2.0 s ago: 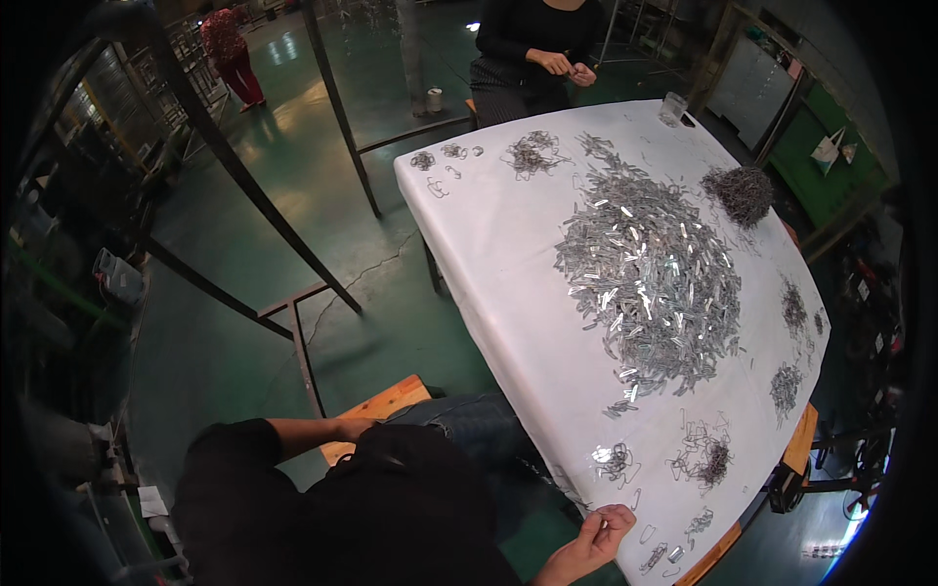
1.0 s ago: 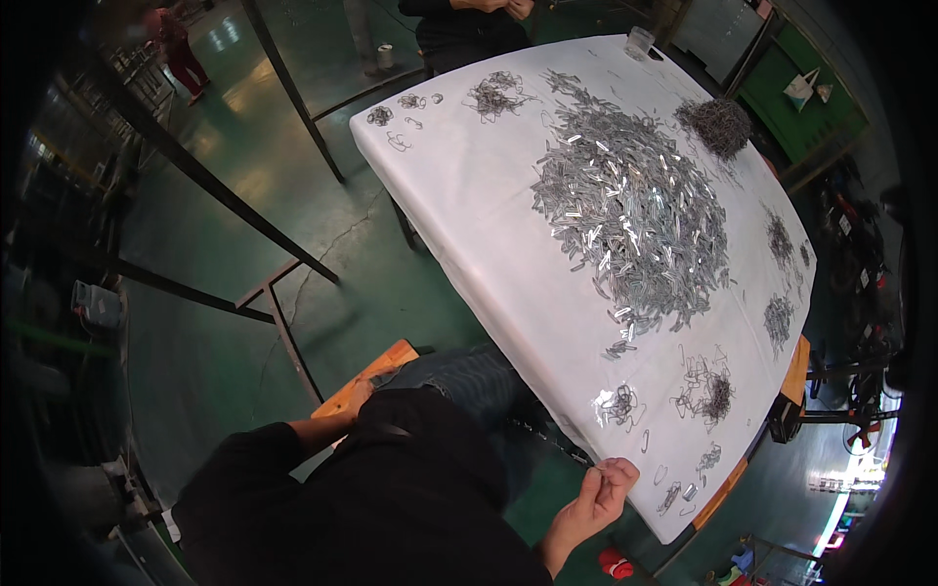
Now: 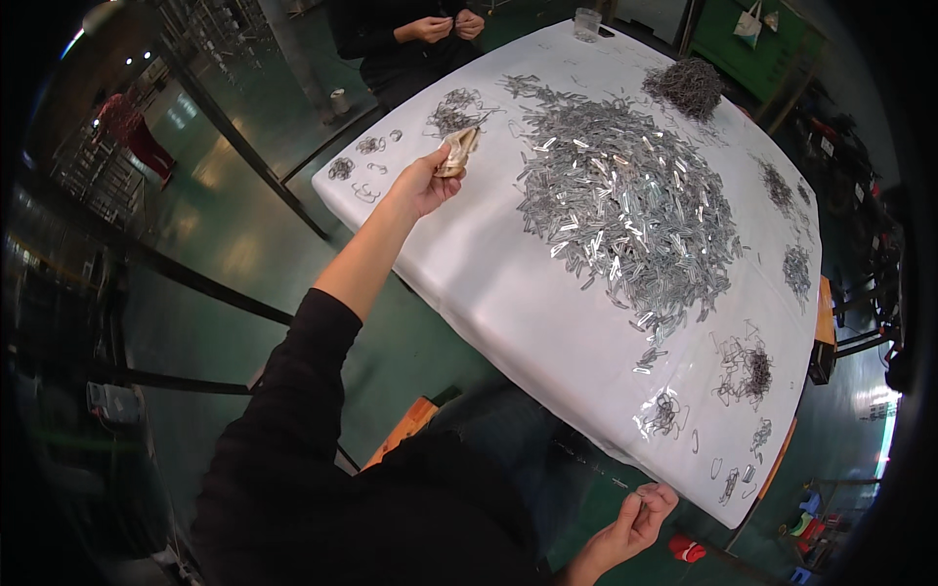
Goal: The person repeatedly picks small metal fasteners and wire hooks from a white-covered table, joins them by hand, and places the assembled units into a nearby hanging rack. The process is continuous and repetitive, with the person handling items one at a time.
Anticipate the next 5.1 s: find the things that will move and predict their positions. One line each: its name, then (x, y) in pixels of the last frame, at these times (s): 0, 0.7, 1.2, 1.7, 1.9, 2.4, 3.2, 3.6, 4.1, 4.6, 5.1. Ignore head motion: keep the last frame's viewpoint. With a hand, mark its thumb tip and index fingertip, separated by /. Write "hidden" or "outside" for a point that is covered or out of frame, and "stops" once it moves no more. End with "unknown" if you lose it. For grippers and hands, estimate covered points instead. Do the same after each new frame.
folded banknotes: (459, 151) (463, 102) (436, 68) (458, 39) (468, 27) stops
chain of linked metal fasteners: (610, 478) (608, 475) (613, 467) (620, 462) (619, 455) (609, 459) (630, 460) (624, 469) (608, 466) (601, 481) (594, 484)
flat silver metal link: hidden hidden hidden hidden (649, 340) (674, 395) (637, 461) (625, 471) hidden hidden hidden
left hand: (446, 142)/(458, 154) (455, 102)/(462, 105) (428, 84)/(440, 90) (646, 326)/(650, 320) (651, 334)/(654, 329) (665, 397)/(666, 395) (628, 463)/(635, 457) (613, 472)/(625, 466) (600, 469)/(612, 462) (595, 483)/(607, 476) (587, 487)/(598, 481)
right hand: (631, 496)/(636, 498) (629, 495)/(635, 498) (624, 492)/(630, 495) (628, 479)/(638, 480) (633, 474)/(641, 476) (628, 470)/(634, 471) (617, 466)/(625, 468) (626, 472)/(639, 468) (717, 381)/(718, 380) (697, 354)/(699, 355) (677, 373)/(681, 374)

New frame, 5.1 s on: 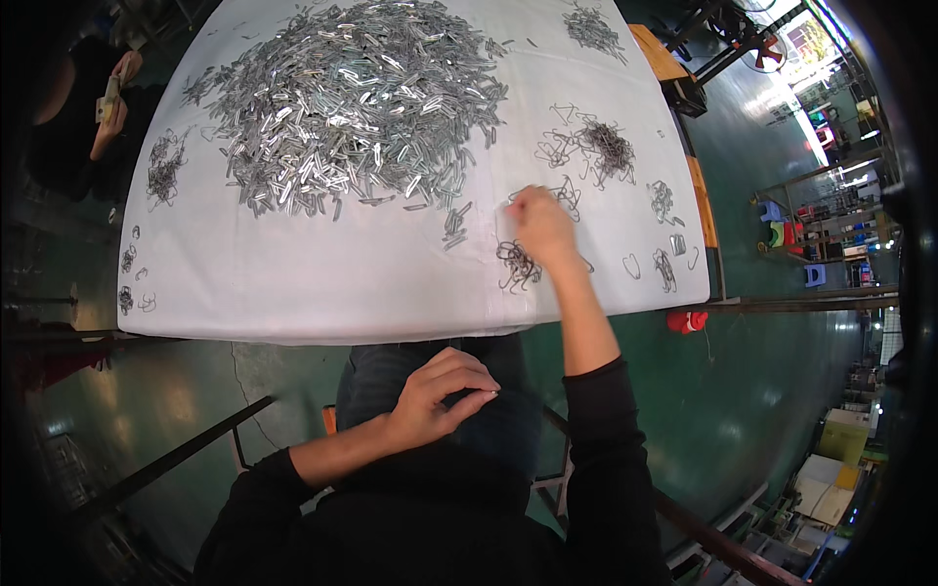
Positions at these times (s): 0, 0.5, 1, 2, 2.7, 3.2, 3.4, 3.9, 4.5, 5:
chain of linked metal fasteners: (494, 391) (490, 395) (489, 391) (506, 383) (510, 384) (487, 374) (493, 372) (533, 373) (539, 378) (506, 394)
bent wire hook: hidden hidden (537, 200) (533, 334) (529, 380) (532, 385) (534, 378) hidden hidden hidden
flat silver metal link: hidden hidden hidden hidden hidden hidden hidden (534, 368) (543, 375) (509, 394)
left hand: (491, 397)/(493, 387) (487, 400)/(489, 390) (486, 396)/(488, 385) (499, 389)/(503, 380) (505, 388)/(512, 374) (476, 212)/(469, 198) (494, 210)/(490, 195) (525, 378)/(523, 368) (512, 388)/(520, 376) (499, 399)/(509, 388)
right hand: (515, 208)/(522, 206) (540, 229)/(542, 223) (546, 198)/(550, 194) (539, 332)/(540, 328) (522, 387)/(530, 383) (527, 390)/(534, 388) (526, 385)/(531, 383) (524, 383)/(528, 376) (509, 384)/(518, 376) (576, 217)/(578, 218)

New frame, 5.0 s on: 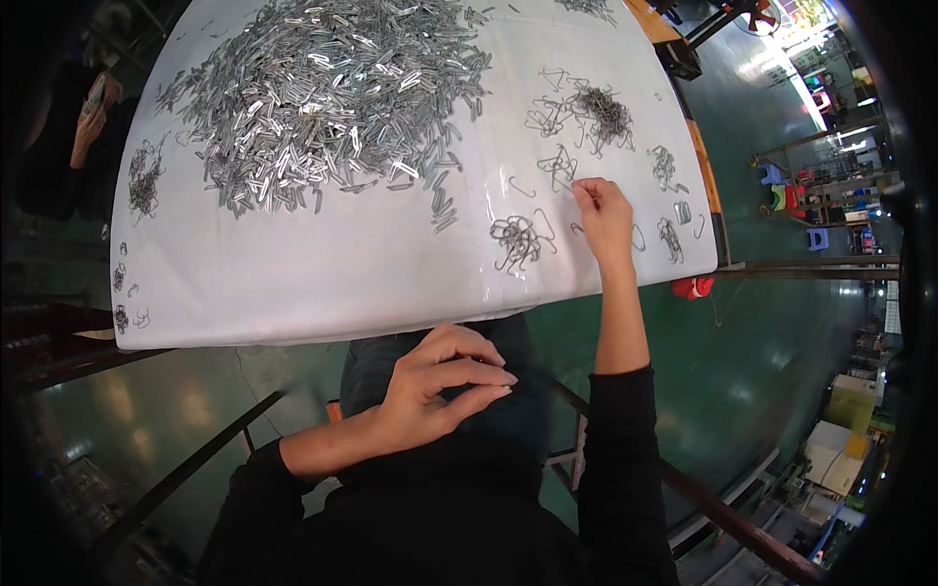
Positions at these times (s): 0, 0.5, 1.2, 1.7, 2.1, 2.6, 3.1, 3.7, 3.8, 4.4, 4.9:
chain of linked metal fasteners: (509, 387) (515, 382) (524, 389) (504, 373) (496, 368) (500, 371) (513, 362) (507, 360) (506, 359) (522, 365) (503, 361)
bent wire hook: (570, 185) (565, 195) (544, 377) (541, 391) (523, 380) (506, 366) hidden hidden hidden hidden hidden
flat silver metal link: hidden hidden hidden hidden (422, 194) (515, 344) (519, 358) (509, 359) (509, 358) (524, 362) hidden
bent wire hook: hidden hidden hidden hidden hidden hidden hidden (549, 178) (554, 189) (547, 363) (559, 374)
left hand: (502, 391)/(511, 381) (508, 388)/(515, 373) (514, 394)/(527, 379) (439, 207)/(429, 202) (435, 206)/(427, 197) (505, 353)/(507, 342) (504, 367)/(510, 355) (498, 364)/(500, 352) (497, 363)/(501, 353) (509, 374)/(514, 362) (458, 272)/(458, 260)
right hand: (574, 188)/(575, 189) (562, 200)/(552, 204) (535, 394)/(539, 389) (525, 397)/(537, 393) (509, 383)/(517, 379) (498, 374)/(508, 371) (503, 364)/(514, 358) (553, 186)/(559, 183) (555, 199)/(558, 195) (540, 370)/(543, 368) (543, 380)/(554, 377)

